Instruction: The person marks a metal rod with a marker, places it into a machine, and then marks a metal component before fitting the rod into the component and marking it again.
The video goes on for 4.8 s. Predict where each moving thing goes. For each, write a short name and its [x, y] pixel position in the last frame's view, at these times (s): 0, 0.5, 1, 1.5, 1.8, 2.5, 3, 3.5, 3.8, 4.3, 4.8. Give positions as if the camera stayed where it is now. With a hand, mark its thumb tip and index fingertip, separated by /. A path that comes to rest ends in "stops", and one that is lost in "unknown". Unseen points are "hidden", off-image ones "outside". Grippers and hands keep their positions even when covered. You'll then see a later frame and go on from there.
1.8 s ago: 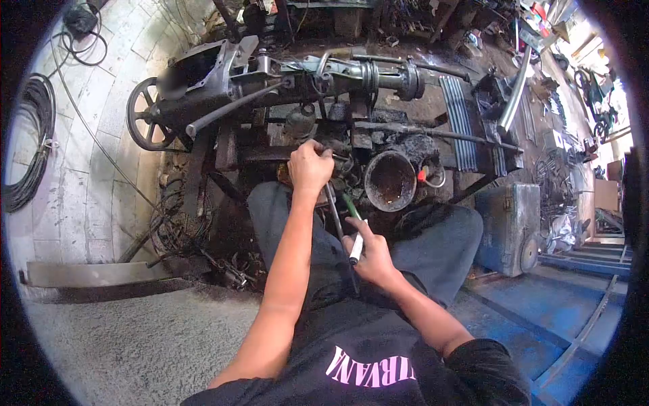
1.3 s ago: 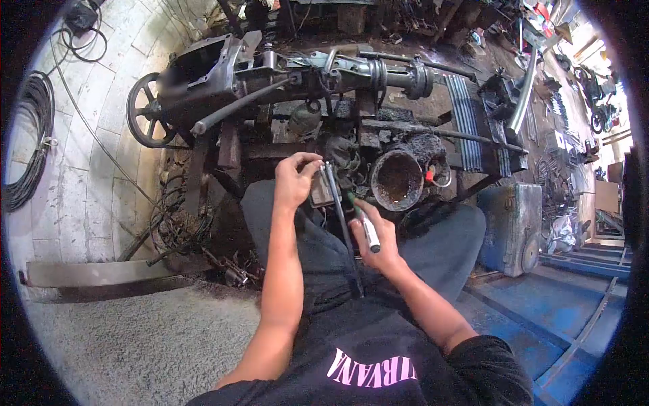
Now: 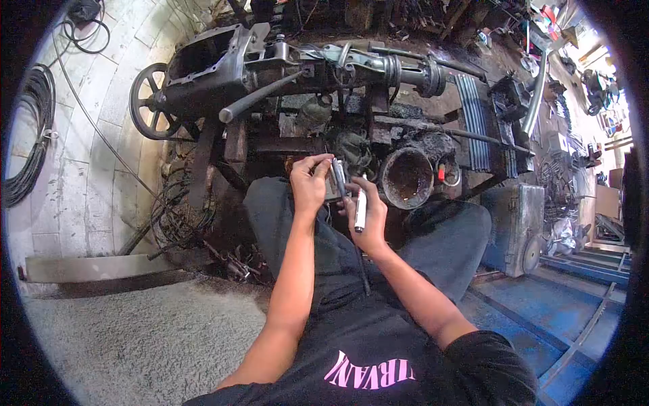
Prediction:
white marker pen: [360, 210] [363, 206] [378, 198] [370, 189] [369, 190] [378, 190] [383, 206] [376, 202] [373, 205] stops
left hand: [328, 162]/[329, 157] [328, 162]/[330, 158] [328, 162]/[330, 157] [328, 162]/[330, 157] [329, 161]/[330, 157] [329, 161]/[330, 157] [343, 139]/[339, 137] [333, 157]/[330, 157] [333, 160]/[336, 160] stops
right hand: [346, 201]/[353, 181] [350, 202]/[353, 181] [358, 191]/[354, 181] [347, 188]/[352, 185] [346, 188]/[352, 185] [353, 187]/[358, 187] [365, 199]/[369, 196] [357, 195]/[360, 191] [352, 195]/[356, 191] stops

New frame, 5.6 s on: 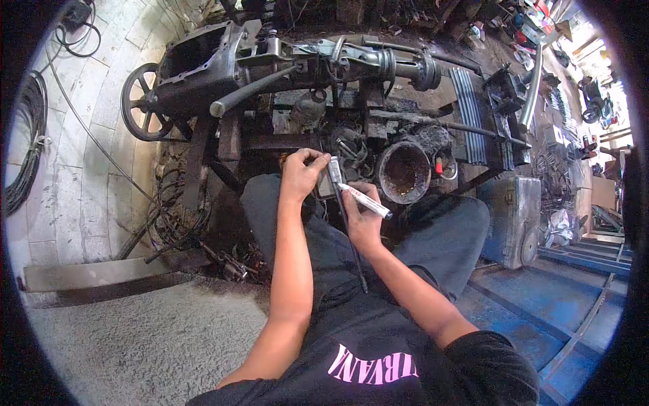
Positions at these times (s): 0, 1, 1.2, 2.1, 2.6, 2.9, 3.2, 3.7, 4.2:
white marker pen: [366, 201] [368, 201] [364, 201] [365, 202] [362, 207] [363, 206] [360, 205] [359, 205] [373, 230]
right hand: [345, 192]/[350, 187] [346, 192]/[350, 188] [344, 193]/[347, 190] [343, 194]/[347, 190] [343, 197]/[347, 192] [343, 197]/[348, 191] [339, 196]/[344, 190] [339, 197]/[344, 190] [356, 216]/[355, 205]

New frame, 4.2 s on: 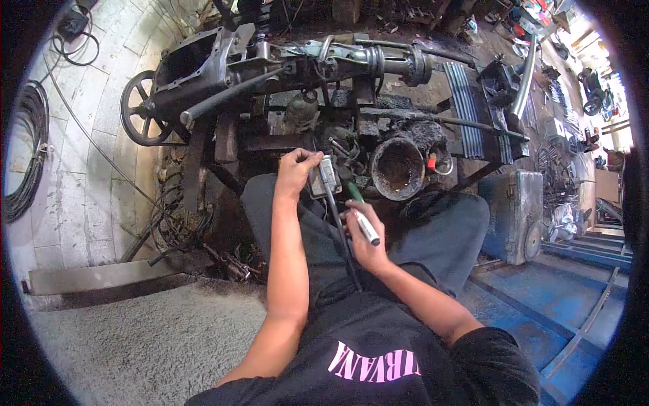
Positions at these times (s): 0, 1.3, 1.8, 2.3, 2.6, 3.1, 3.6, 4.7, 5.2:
white marker pen: [366, 227] [380, 227] [357, 227] [356, 227] [357, 227] [360, 220] [351, 218] [352, 223] [368, 202]
left hand: [320, 155]/[318, 161] [333, 210]/[337, 215] [320, 203]/[322, 208] [333, 139]/[322, 137] [302, 138]/[299, 135] [315, 167]/[314, 160] [312, 165]/[312, 160] [332, 199]/[330, 206] [335, 201]/[334, 204]
right hand: [349, 214]/[348, 203] [364, 219]/[367, 201] [341, 230]/[348, 204] [341, 228]/[347, 205] [341, 227]/[348, 203] [340, 223]/[348, 196] [336, 220]/[340, 197] [336, 223]/[340, 201] [353, 194]/[348, 184]

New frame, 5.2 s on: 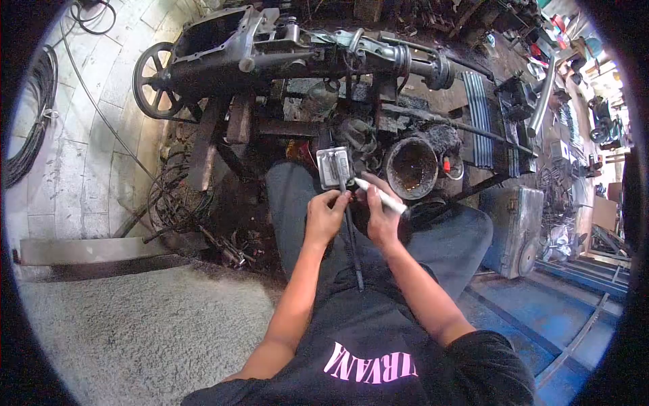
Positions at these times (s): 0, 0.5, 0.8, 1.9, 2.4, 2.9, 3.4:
white marker pen: [382, 197] [368, 202] [364, 204] [367, 222] [366, 219] [370, 190] [313, 210]
long dark metal rod: [349, 221] [351, 221] [351, 220] [350, 215] [351, 211] [349, 181] [296, 193]
left hand: [347, 193]/[345, 197] [348, 191]/[319, 184] [347, 194]/[322, 188] [341, 187]/[324, 191] [342, 190]/[325, 192] [265, 168]/[276, 170] [312, 217]/[323, 210]
right hand: [368, 188]/[364, 177] [355, 189]/[357, 179] [351, 197]/[355, 180] [357, 222]/[368, 196] [354, 221]/[359, 196] [347, 189]/[353, 163] [302, 208]/[297, 193]

